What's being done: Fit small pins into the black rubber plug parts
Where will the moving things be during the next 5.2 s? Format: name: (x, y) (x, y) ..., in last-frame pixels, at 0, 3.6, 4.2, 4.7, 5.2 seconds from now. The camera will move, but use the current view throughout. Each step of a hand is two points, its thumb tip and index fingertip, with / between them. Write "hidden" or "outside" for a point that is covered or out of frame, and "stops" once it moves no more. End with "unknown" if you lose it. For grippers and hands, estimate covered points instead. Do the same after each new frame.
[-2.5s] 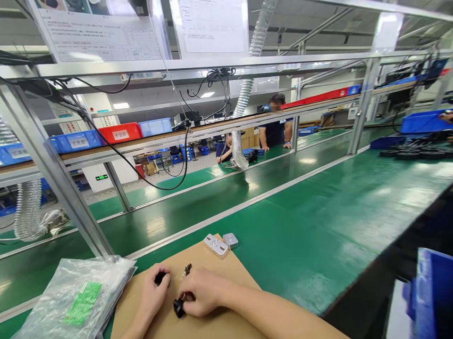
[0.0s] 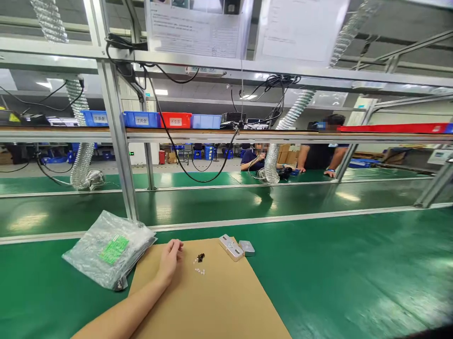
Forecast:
bunch of black rubber plugs: hidden hidden hidden (134, 266) (179, 254)

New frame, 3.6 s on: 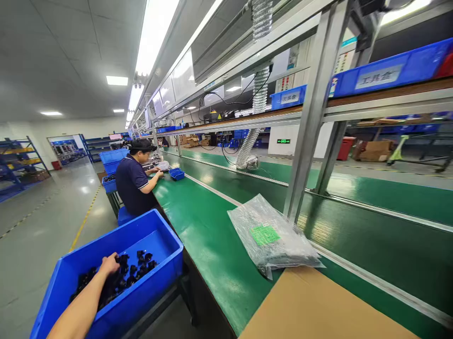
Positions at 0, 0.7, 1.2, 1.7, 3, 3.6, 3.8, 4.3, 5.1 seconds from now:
bunch of black rubber plugs: hidden hidden (305, 282) outside outside outside stops

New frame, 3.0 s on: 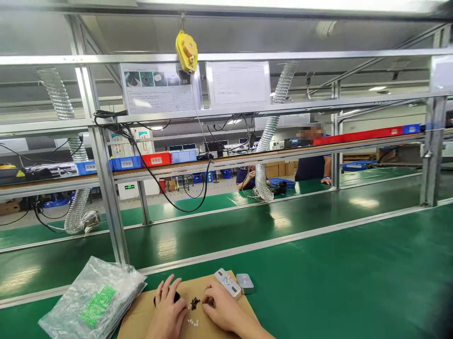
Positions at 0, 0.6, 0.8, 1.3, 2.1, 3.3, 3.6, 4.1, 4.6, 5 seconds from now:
black rubber plug: hidden hidden hidden hidden hidden hidden hidden hidden (175, 298) (185, 302)
left hand: (180, 308)/(185, 310) (184, 307)/(186, 311) (189, 299)/(190, 310) (189, 298)/(189, 311) (189, 303)/(190, 321) (187, 298)/(186, 316) (186, 298)/(185, 315) (190, 305)/(189, 320) (172, 300)/(173, 296) (181, 309)/(188, 305)
right hand: (207, 306)/(204, 307) (209, 304)/(207, 304) (205, 297)/(206, 301) (203, 276)/(204, 283) (192, 307)/(192, 309) (190, 307)/(185, 318) (189, 308)/(183, 308) (192, 309)/(189, 313) (198, 293)/(198, 298) (196, 297)/(196, 301)

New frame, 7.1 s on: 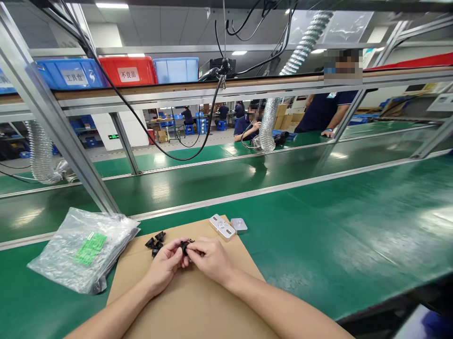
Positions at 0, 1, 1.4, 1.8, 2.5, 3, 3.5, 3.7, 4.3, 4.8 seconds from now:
black rubber plug: (185, 248) (185, 248) (184, 250) (185, 250) (185, 247) (189, 259) (184, 301) stops
left hand: (184, 249)/(189, 240) (187, 253)/(188, 246) (185, 255)/(187, 249) (183, 255)/(187, 250) (185, 254)/(189, 245) (178, 249)/(183, 246) (179, 257)/(184, 262) (181, 256)/(186, 259) (184, 246)/(184, 252) (187, 245)/(185, 254)
right hand: (192, 250)/(189, 262) (192, 251)/(187, 251) (191, 254)/(188, 255) (191, 254)/(190, 256) (191, 252)/(195, 258) (194, 261)/(198, 265) (199, 258)/(193, 257) (201, 244)/(196, 246) (200, 245)/(200, 248) (188, 246)/(188, 249)

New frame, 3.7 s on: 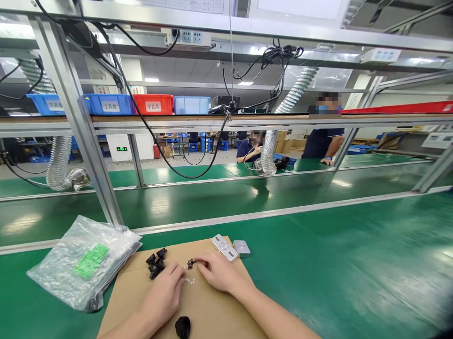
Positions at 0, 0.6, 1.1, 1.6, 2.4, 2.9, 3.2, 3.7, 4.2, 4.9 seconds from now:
small metal pin: hidden (195, 262) (188, 265) (187, 263) (187, 263) (185, 267) (185, 270) (190, 269) (188, 274) (188, 276)
left hand: (182, 275)/(187, 279) (185, 265)/(185, 271) (189, 262)/(187, 273) (189, 262)/(185, 274) (188, 260)/(185, 274) (187, 261)/(183, 274) (187, 260)/(184, 274) (186, 260)/(188, 269) (186, 264)/(186, 277) (188, 265)/(183, 282)
right hand: (203, 264)/(197, 266) (201, 265)/(201, 268) (191, 264)/(190, 268) (189, 263)/(187, 266) (192, 268)/(185, 270) (189, 272)/(184, 270) (190, 273)/(181, 270) (195, 272)/(189, 270) (194, 276)/(186, 274) (194, 276)/(187, 270)

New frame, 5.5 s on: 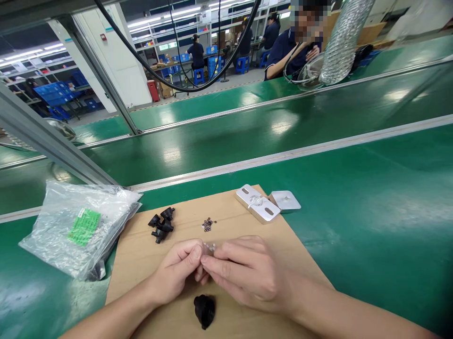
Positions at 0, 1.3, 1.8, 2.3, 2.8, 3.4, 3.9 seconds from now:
small metal pin: (201, 260) (201, 260) (203, 260) (203, 262) (202, 262) (203, 248) (203, 250)
right hand: (213, 265)/(201, 264) (215, 266)/(203, 261) (216, 267)/(205, 260) (215, 270)/(203, 262) (216, 268)/(203, 264) (217, 253)/(206, 253) (215, 253)/(206, 254)

